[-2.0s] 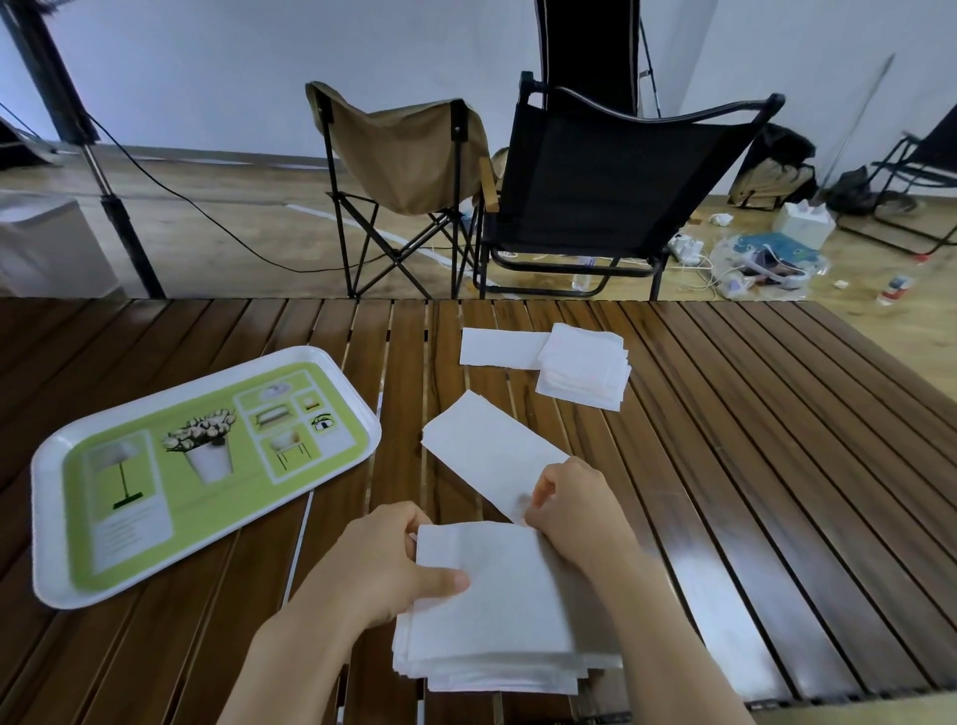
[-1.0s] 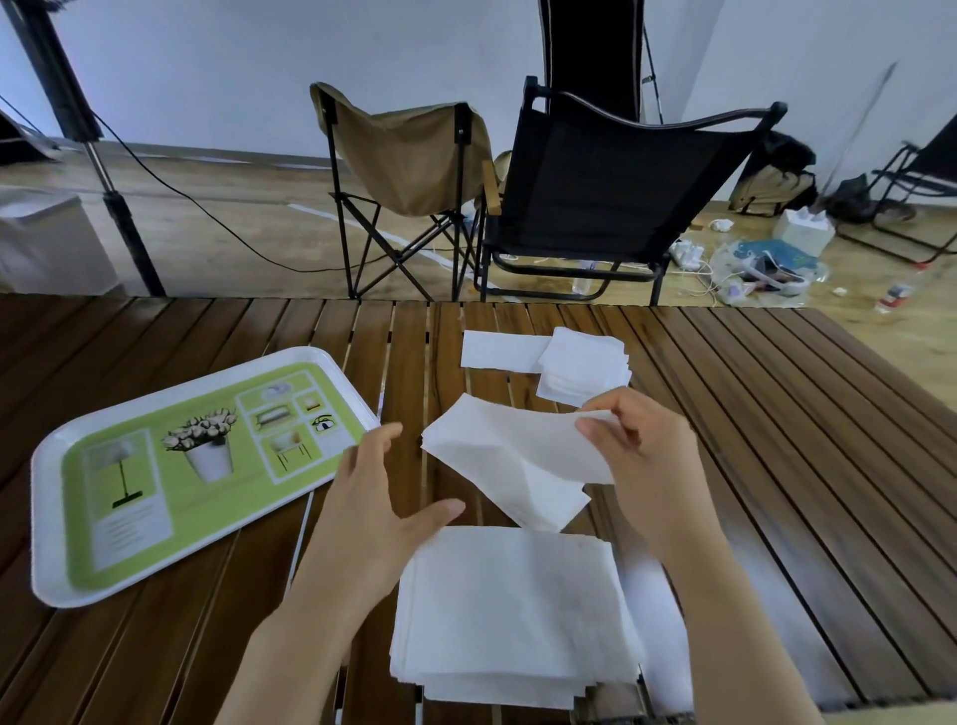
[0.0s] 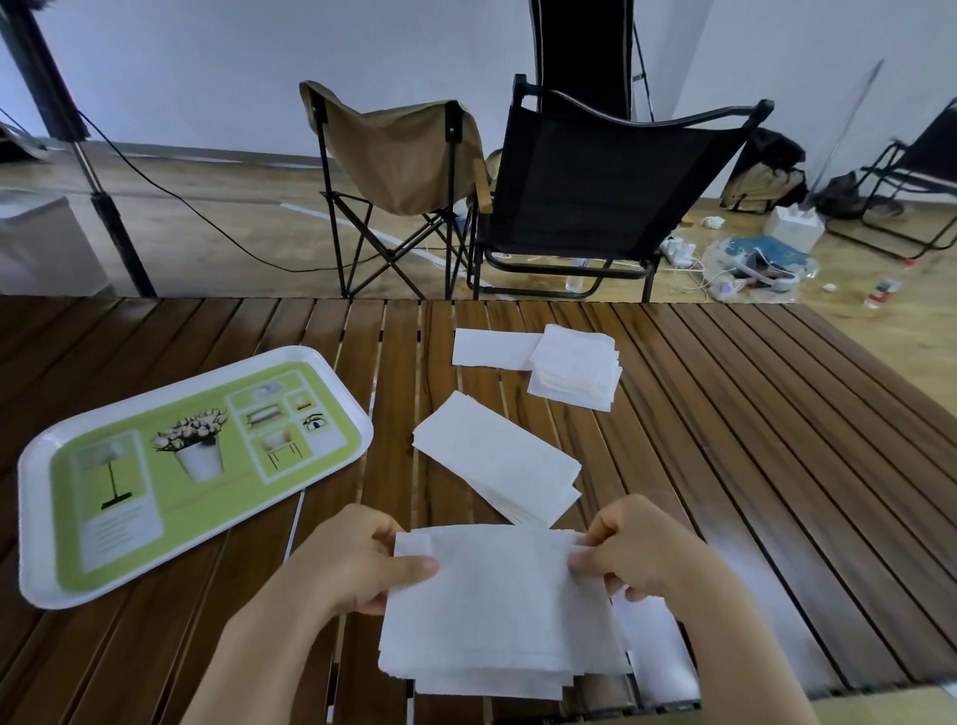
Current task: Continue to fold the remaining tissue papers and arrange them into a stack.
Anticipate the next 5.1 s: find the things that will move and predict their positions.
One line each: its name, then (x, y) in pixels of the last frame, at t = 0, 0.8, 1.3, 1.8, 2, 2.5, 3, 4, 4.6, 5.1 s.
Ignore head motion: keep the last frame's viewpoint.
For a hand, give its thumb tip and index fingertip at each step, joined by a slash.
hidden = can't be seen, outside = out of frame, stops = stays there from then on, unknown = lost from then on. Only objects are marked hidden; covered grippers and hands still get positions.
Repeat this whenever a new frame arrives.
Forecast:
white rectangular tissue: (495, 453) (485, 456) (488, 453) (495, 476) (507, 497) (502, 596) (502, 599) (502, 599) (502, 599) hidden
white rectangular tissue: hidden hidden hidden (469, 415) (469, 415) (469, 415) (469, 415) (489, 461) (480, 470) (506, 582)
left hand: (436, 559)/(417, 559) (439, 556)/(404, 537) (430, 526)/(401, 514) (450, 462)/(413, 398) (451, 471)/(448, 458) (440, 567)/(432, 572) (428, 556)/(399, 579) (415, 507)/(392, 502) (440, 453)/(437, 443) (444, 549)/(445, 583)
right hand: (568, 558)/(582, 559) (519, 508)/(534, 497) (538, 486)/(533, 490) (583, 452)/(584, 469) (580, 464)/(571, 463) (570, 575)/(569, 556) (543, 493)/(541, 482) (534, 482)/(542, 486) (555, 450)/(565, 466) (562, 572)/(566, 547)

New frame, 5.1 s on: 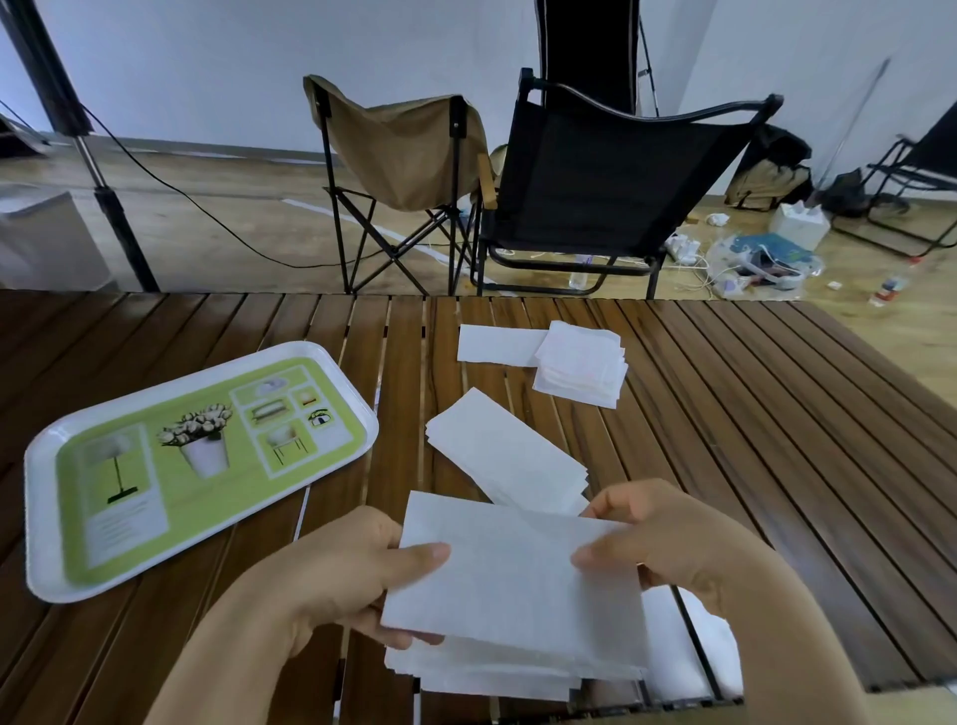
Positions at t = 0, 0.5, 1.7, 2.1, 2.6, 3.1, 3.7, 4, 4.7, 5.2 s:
white rectangular tissue: (516, 578) (509, 594) (506, 607) (506, 607) (506, 607) hidden hidden hidden hidden hidden
white rectangular tissue: (505, 450) (505, 450) (536, 445) (548, 498) (515, 545) (510, 596) stops
white rectangular tissue: hidden hidden (504, 449) (504, 449) (504, 449) (504, 449) (500, 455) (502, 457) (516, 454) (522, 490)
left hand: (452, 545)/(453, 579) (444, 572)/(426, 608) (476, 494)/(385, 377) (464, 442)/(430, 400) (467, 508)/(467, 499) (444, 558)/(419, 572) (439, 540)/(407, 556) (427, 503)/(401, 514) (475, 479)/(431, 395) (475, 455)/(442, 392)
right hand: (570, 569)/(574, 543) (600, 539)/(611, 532) (568, 441)/(563, 451) (586, 475)/(582, 486) (593, 528)/(582, 533) (595, 582)/(611, 588) (550, 500)/(537, 507) (571, 469)/(555, 466) (595, 418)/(609, 405) (588, 488)/(574, 444)

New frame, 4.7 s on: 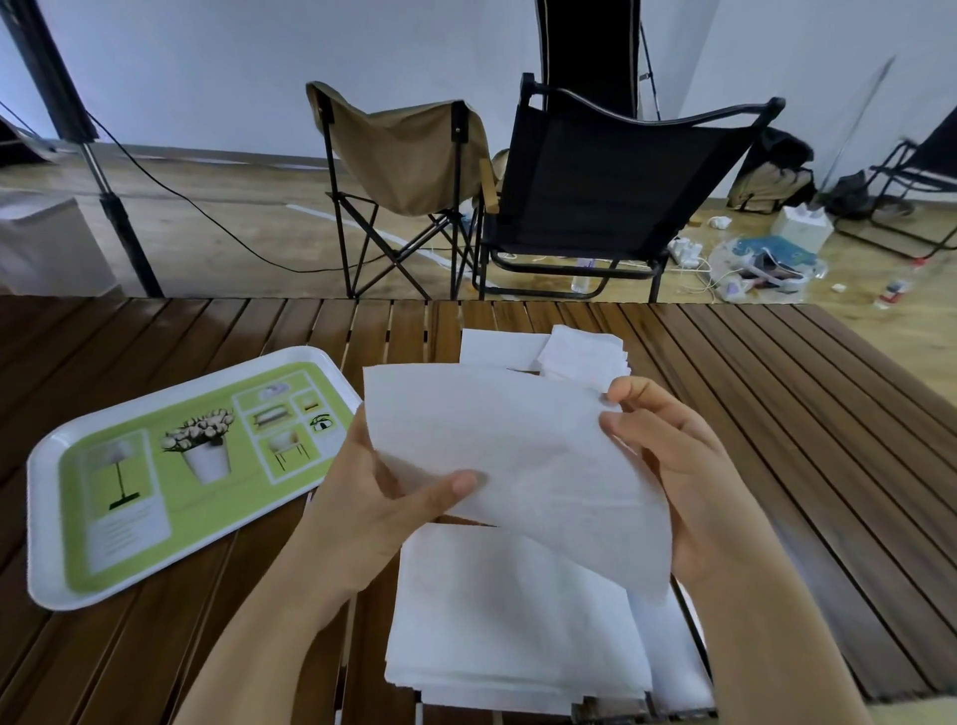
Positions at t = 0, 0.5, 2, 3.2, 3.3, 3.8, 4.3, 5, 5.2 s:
white rectangular tissue: (517, 463) (524, 501) (515, 601) (518, 613) stops
white rectangular tissue: hidden (488, 430) (488, 430) (536, 440) (538, 466) (550, 524) (535, 503) (562, 483) (553, 552)
left hand: (477, 485)/(432, 401) (476, 461)/(444, 398) (445, 525)/(430, 542) (438, 435)/(421, 427) (431, 431)/(436, 435) (494, 502)/(477, 456) (464, 472)/(464, 438) (475, 448)/(462, 446) (471, 466)/(465, 473)
right hand: (598, 424)/(612, 411) (591, 495)/(577, 450) (592, 571)/(607, 582) (582, 434)/(616, 439) (591, 448)/(626, 442) (622, 465)/(618, 441) (606, 491)/(598, 461) (637, 450)/(645, 458) (622, 500)/(628, 509)

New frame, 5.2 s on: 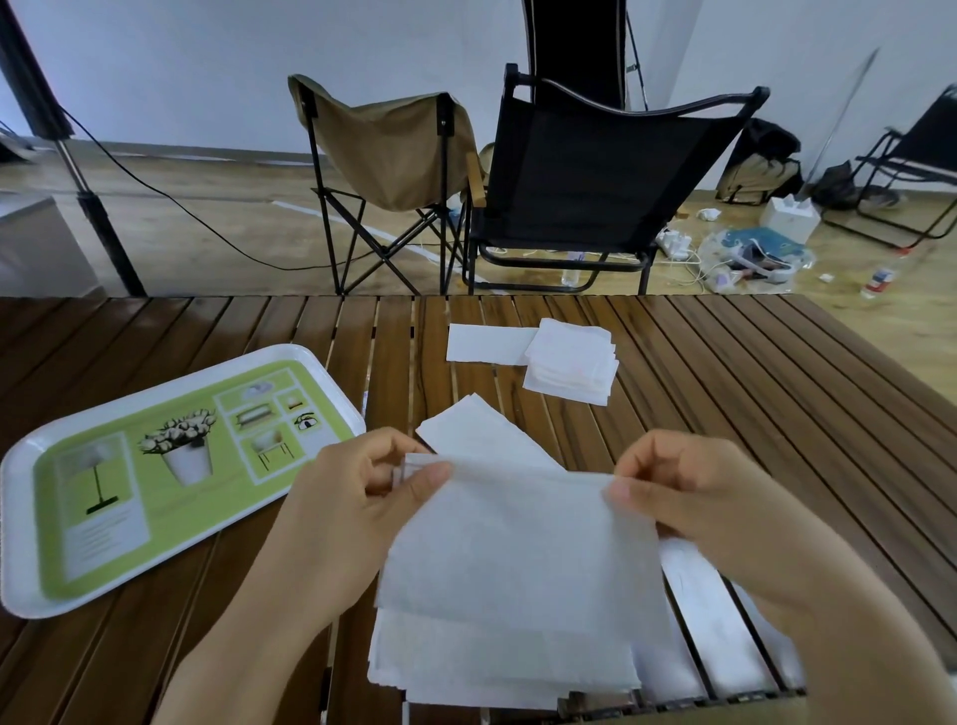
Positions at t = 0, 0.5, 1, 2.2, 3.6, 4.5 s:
white rectangular tissue: (520, 547) (503, 600) (490, 618) (490, 618) hidden hidden
white rectangular tissue: (483, 437) (483, 437) (487, 460) (488, 505) (457, 579) (467, 579)
white rectangular tissue: hidden hidden hidden (462, 418) (480, 441) (535, 444)
left hand: (451, 461)/(445, 469) (443, 559)/(421, 538) (443, 553)/(414, 521) (453, 491)/(471, 502) (397, 546)/(364, 564) (385, 490)/(361, 481)
right hand: (605, 492)/(611, 501) (566, 524)/(579, 528) (546, 502)/(552, 499) (600, 530)/(599, 500) (513, 476)/(498, 488) (552, 494)/(556, 485)

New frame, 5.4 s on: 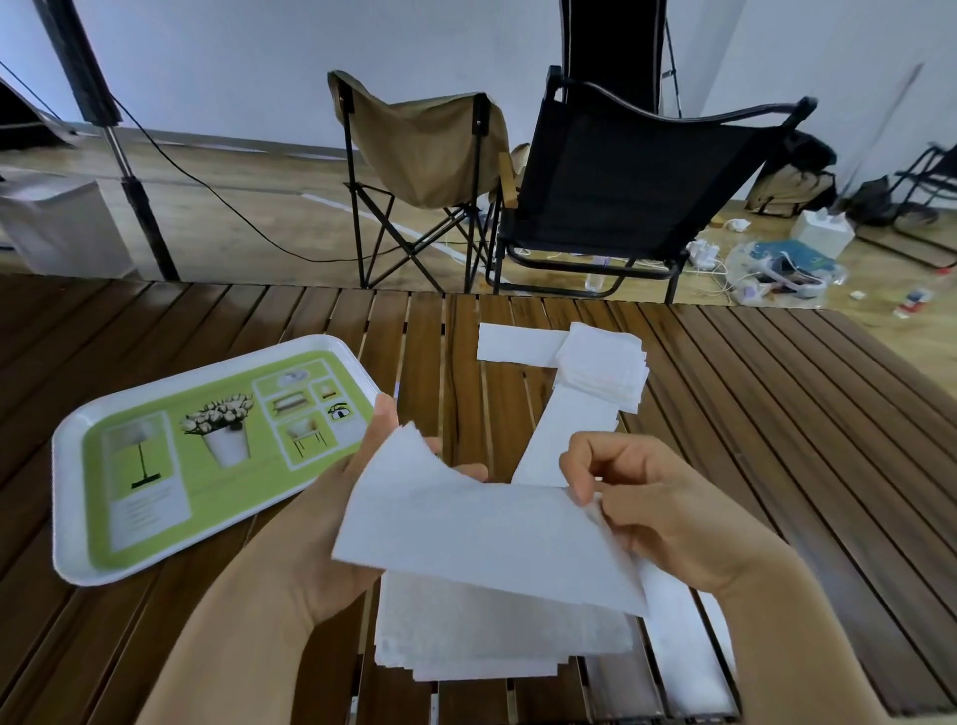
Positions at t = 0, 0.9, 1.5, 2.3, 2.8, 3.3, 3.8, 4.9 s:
white rectangular tissue: (481, 526) (506, 573) (504, 586) (504, 586) (504, 586) hidden hidden hidden
white rectangular tissue: (558, 433) (558, 433) (581, 453) (547, 400) (524, 501) (506, 576) (498, 582) (502, 586)
left hand: (393, 408)/(452, 451) (448, 523)/(430, 515) (433, 509)/(411, 524) (482, 457)/(440, 403) (444, 508)/(445, 502) (432, 572)/(425, 594) (435, 558)/(422, 599) (442, 466)/(423, 440)
right hand: (602, 519)/(594, 509) (567, 533)/(567, 519) (577, 503)/(581, 501) (615, 392)/(594, 399) (589, 494)/(587, 456) (575, 573)/(579, 543) (568, 575)/(577, 553) (589, 423)/(614, 404)

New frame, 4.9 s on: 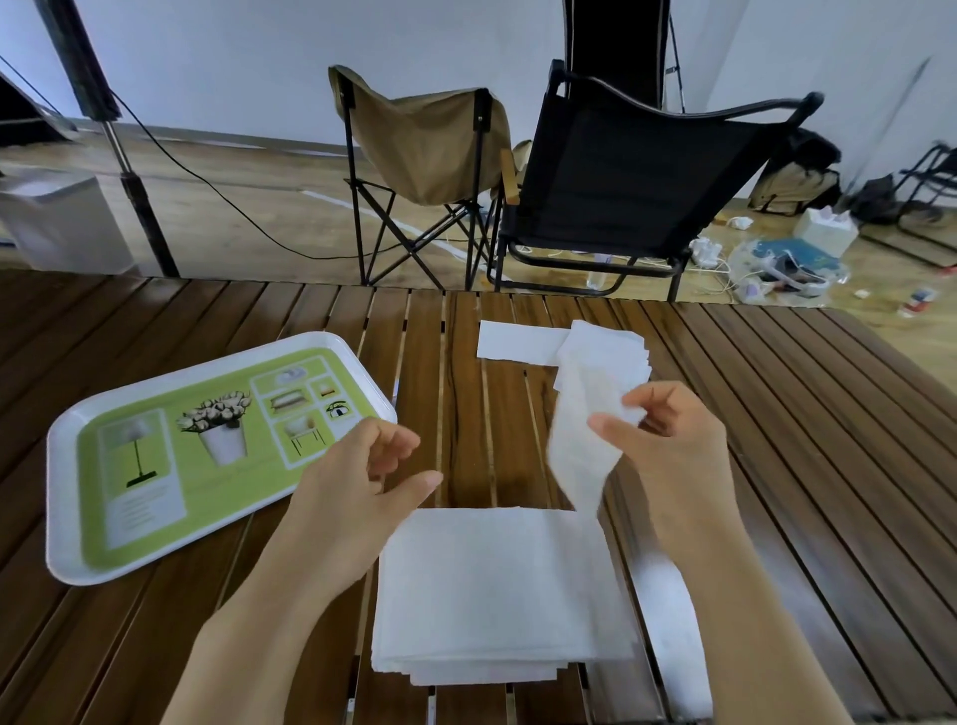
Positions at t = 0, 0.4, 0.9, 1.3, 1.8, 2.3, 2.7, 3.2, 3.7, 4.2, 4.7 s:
white rectangular tissue: (585, 431) (510, 434) (500, 582) (503, 585) (496, 589) stops
pile of small square tissues: (612, 353) (612, 353) (612, 353) (612, 353) (612, 353) (578, 367) (585, 383) (588, 470) (608, 503) (608, 503) hidden
narrow folded white tissue: (520, 342) (520, 342) (520, 342) (520, 342) (520, 342) (520, 342) (526, 347) (505, 412) (507, 405) (507, 405) hidden
small square white tissue: hidden hidden hidden hidden hidden hidden hidden (602, 456) (593, 424) (569, 423) (515, 464)
left hand: (441, 466)/(422, 440) (444, 423)/(454, 427) (444, 531)/(424, 551) (429, 537)/(393, 552) (411, 452)/(403, 470) (404, 454)/(408, 463) (387, 449)/(392, 458) (396, 459)/(403, 465) (447, 467)/(446, 442) (462, 427)/(457, 406) (484, 446)/(493, 430)
right hand: (590, 422)/(617, 403) (585, 418)/(553, 371) (573, 574)/(576, 546) (577, 571)/(585, 545) (557, 391)/(601, 339) (589, 406)/(597, 373) (598, 421)/(603, 401) (600, 514)/(617, 506) (623, 456)/(633, 466) (570, 437)/(587, 436) (587, 461)/(607, 408)

